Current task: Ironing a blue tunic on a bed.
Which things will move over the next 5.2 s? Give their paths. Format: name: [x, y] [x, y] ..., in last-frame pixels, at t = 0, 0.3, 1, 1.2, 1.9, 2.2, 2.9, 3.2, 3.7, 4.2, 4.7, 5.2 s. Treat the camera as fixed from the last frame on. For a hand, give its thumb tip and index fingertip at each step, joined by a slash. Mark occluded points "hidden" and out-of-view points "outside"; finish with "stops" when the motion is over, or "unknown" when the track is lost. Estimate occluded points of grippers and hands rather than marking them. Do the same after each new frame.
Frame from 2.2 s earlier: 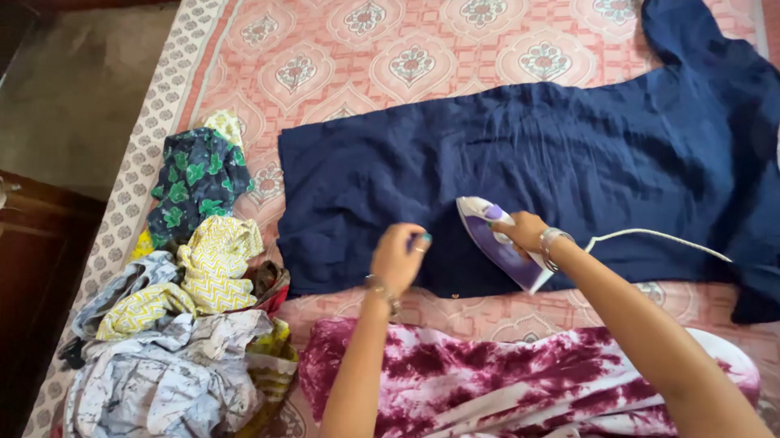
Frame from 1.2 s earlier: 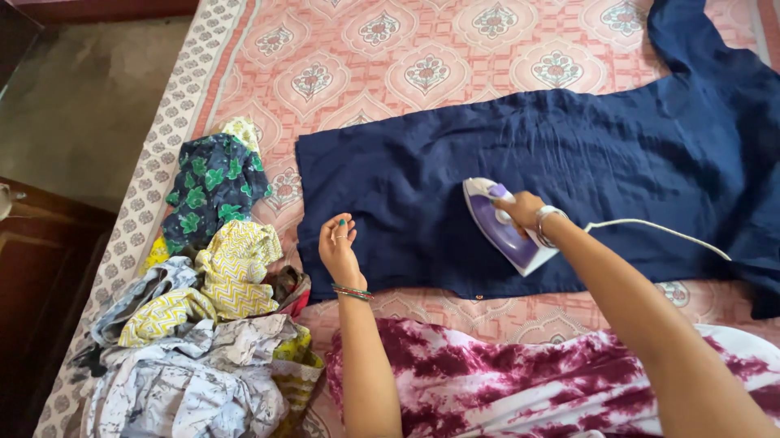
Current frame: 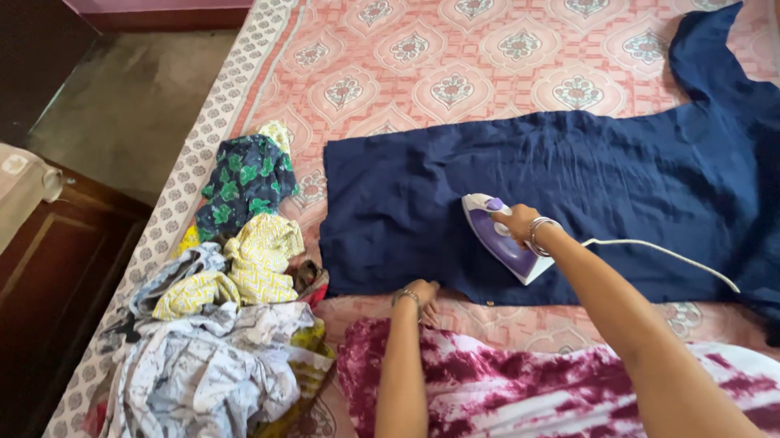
purple and white corded iron: [507, 238] [531, 253] [484, 255] [460, 232] [467, 230] [502, 265] [546, 268] [530, 269] [516, 271] [530, 273] [488, 266] [504, 272]
navy blue tunic: [585, 207] [593, 201] [576, 208] [575, 204] [575, 204] [575, 204] [575, 204] [575, 204] [571, 195] [571, 190] [570, 193] [550, 195]
left hand: [439, 285]/[429, 293] [428, 261]/[445, 263] [302, 278]/[297, 281] [296, 276]/[284, 274] [410, 243]/[414, 243] [444, 335]/[449, 338] [422, 296]/[417, 297] [411, 266]/[414, 263] [380, 249]/[380, 253] [377, 241]/[382, 257] [377, 234]/[380, 238] [329, 241]/[323, 251]
right hand: [492, 215]/[509, 234] [520, 235]/[534, 247] [469, 242]/[484, 245] [445, 213]/[461, 216] [450, 211]/[473, 225] [484, 244]/[505, 250] [539, 268]/[544, 260] [522, 270]/[527, 261] [506, 272]/[515, 264] [525, 272]/[530, 263] [475, 265]/[488, 259] [497, 275]/[505, 264]

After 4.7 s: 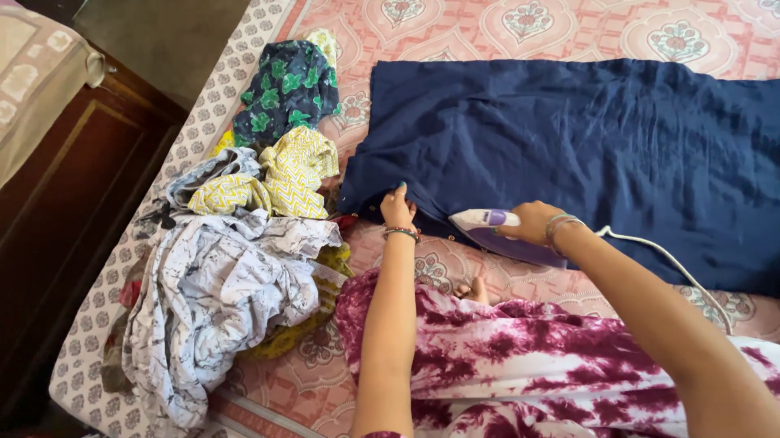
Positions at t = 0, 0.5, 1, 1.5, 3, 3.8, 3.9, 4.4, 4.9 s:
purple and white corded iron: [511, 235] [527, 244] [470, 232] [430, 225] [545, 245] [462, 233] [443, 230] [384, 210] [377, 200]
navy blue tunic: [622, 170] [599, 168] [571, 162] [563, 163] [587, 177] [568, 158] [558, 155] [534, 149] [508, 140]
small brown cloth: [329, 195] [329, 195] [329, 195] [329, 195] [329, 195] [329, 195] [329, 195] [329, 195] [299, 192]
left hand: [400, 183]/[402, 188] [350, 183]/[342, 192] [330, 204]/[328, 205] [329, 217]/[335, 212] [326, 212]/[333, 208] [333, 217]/[332, 191] [330, 219]/[328, 191] [324, 219]/[327, 191] [304, 211]/[295, 195]
right hand: [498, 232]/[513, 227] [519, 246]/[530, 236] [459, 233]/[471, 225] [412, 224]/[425, 216] [541, 244]/[550, 234] [448, 232]/[460, 223] [427, 228]/[441, 220] [364, 212]/[381, 202] [356, 203]/[376, 192]

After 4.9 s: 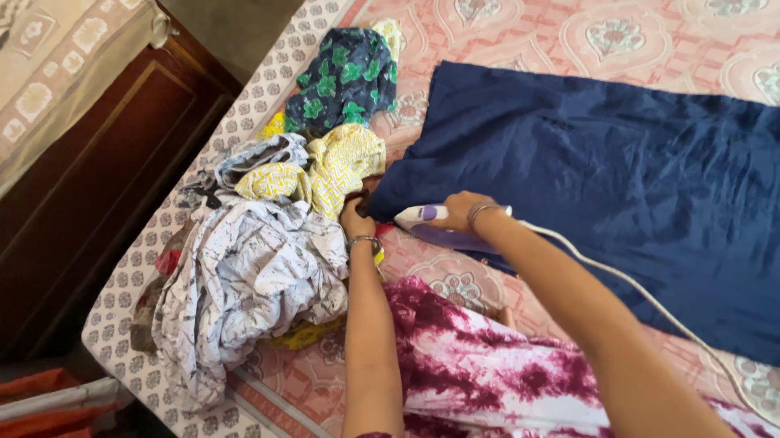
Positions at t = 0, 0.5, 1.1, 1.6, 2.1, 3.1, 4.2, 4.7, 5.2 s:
purple and white corded iron: [450, 226] [439, 223] [448, 231] [410, 228] [506, 260] [439, 223] [483, 229] [504, 227] [540, 235]
navy blue tunic: [658, 204] [658, 204] [658, 204] [658, 204] [654, 234] [659, 237] [684, 244] [694, 249] [697, 244]
small brown cloth: [364, 198] [365, 211] [374, 258] [382, 271] stops
left hand: [363, 215]/[356, 197] [372, 208]/[368, 205] [370, 226]/[366, 217] [353, 217]/[355, 218] [392, 215]/[380, 217] [375, 217]/[376, 218] [366, 221]/[365, 220] stops
right hand: [428, 227]/[448, 216] [416, 221]/[437, 215] [423, 227]/[446, 220] [381, 220]/[403, 214] [486, 258]/[502, 252] [413, 216]/[434, 211] [461, 213]/[485, 211] [487, 212]/[511, 210] [524, 220]/[547, 222]

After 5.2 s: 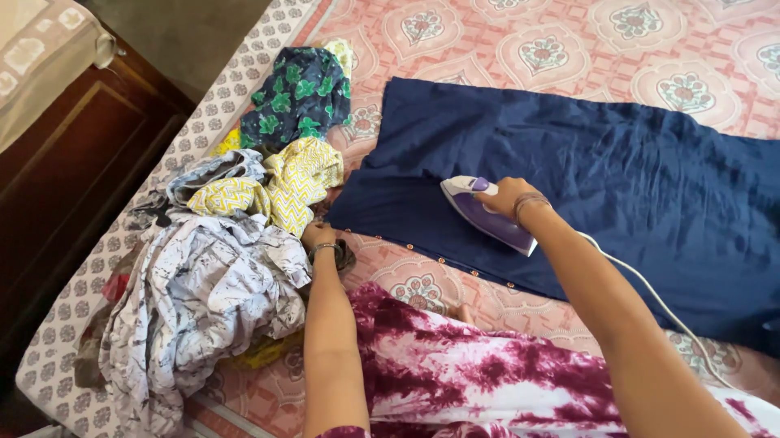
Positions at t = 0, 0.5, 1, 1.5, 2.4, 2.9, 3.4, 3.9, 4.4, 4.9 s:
purple and white corded iron: [489, 213] [480, 217] [550, 268] [498, 219] [506, 232] [501, 219] [534, 208] [527, 183] [558, 187] [600, 217]
navy blue tunic: [619, 209] [625, 228] [622, 216] stops
left hand: [327, 222]/[323, 223] [328, 225]/[324, 228] [441, 208]/[422, 190] [447, 229]/[417, 214] [441, 233]/[419, 215] [444, 231]/[427, 211] [487, 265]/[490, 229] [484, 268]/[487, 230] [480, 260]/[476, 226] [489, 265]/[480, 226]
right hand: [473, 198]/[494, 201] [468, 201]/[489, 205] [542, 260]/[559, 259] [482, 205]/[502, 208] [489, 226]/[503, 223] [483, 207]/[503, 207] [522, 193]/[542, 198] [514, 160]/[537, 169] [549, 165]/[571, 173] [594, 193]/[617, 205]

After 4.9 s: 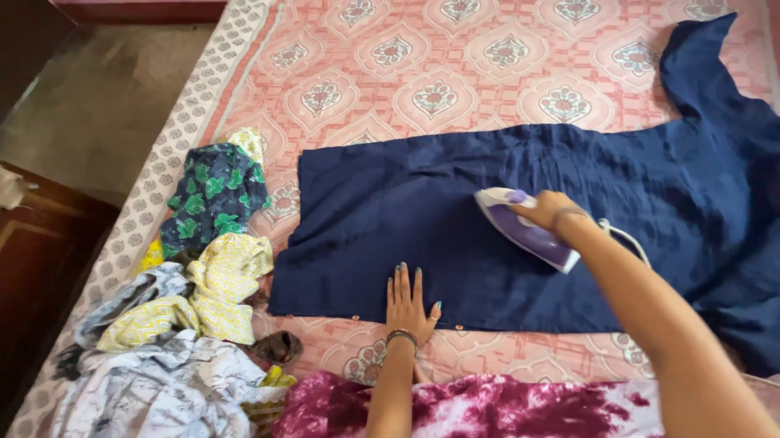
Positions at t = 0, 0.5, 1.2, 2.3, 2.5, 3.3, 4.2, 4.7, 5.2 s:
purple and white corded iron: [528, 227] [531, 280] [500, 205] [528, 223] [544, 242] [550, 246] [500, 263] [518, 222] [526, 211]
left hand: [438, 304]/[419, 268] [451, 307]/[422, 266] [445, 325]/[446, 290] [445, 309]/[426, 270] [442, 305]/[417, 271] [439, 294]/[414, 263] [510, 254]/[489, 240] [533, 194]/[516, 202] [537, 178]/[527, 195]
right hand: [514, 208]/[540, 212] [536, 262]/[532, 264] [490, 177]/[492, 191] [521, 196]/[524, 207] [537, 219]/[539, 230] [542, 218]/[543, 233] [536, 337]/[536, 298] [530, 339]/[530, 330] [615, 305]/[617, 307]

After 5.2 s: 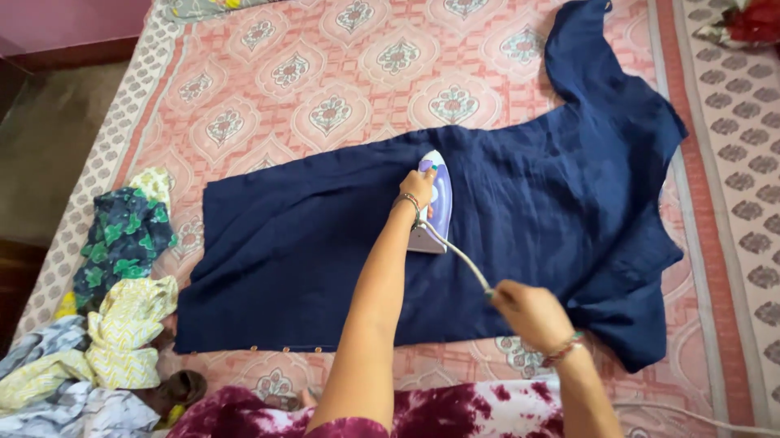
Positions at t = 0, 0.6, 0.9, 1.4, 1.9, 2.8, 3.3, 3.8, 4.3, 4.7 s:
purple and white corded iron: [430, 202] [439, 227] [451, 207] [446, 233] [458, 204] [477, 207] [473, 223] [499, 196] [526, 227] [564, 242]
left hand: [434, 167]/[431, 185] [445, 192]/[439, 210] [457, 170]/[451, 192] [452, 202]/[445, 216] [470, 169]/[463, 188] [490, 172]/[482, 189] [488, 189]/[481, 205] [515, 161]/[508, 180] [521, 203]/[516, 212] [475, 223]/[457, 196]
right hand: [492, 297]/[499, 297] [456, 396]/[455, 390] [491, 316]/[494, 303] [505, 284]/[507, 272] [498, 287]/[502, 276] [499, 272]/[503, 265] [505, 264]/[512, 258] [518, 252]/[524, 246] [531, 215]/[528, 217] [562, 222]/[566, 233]

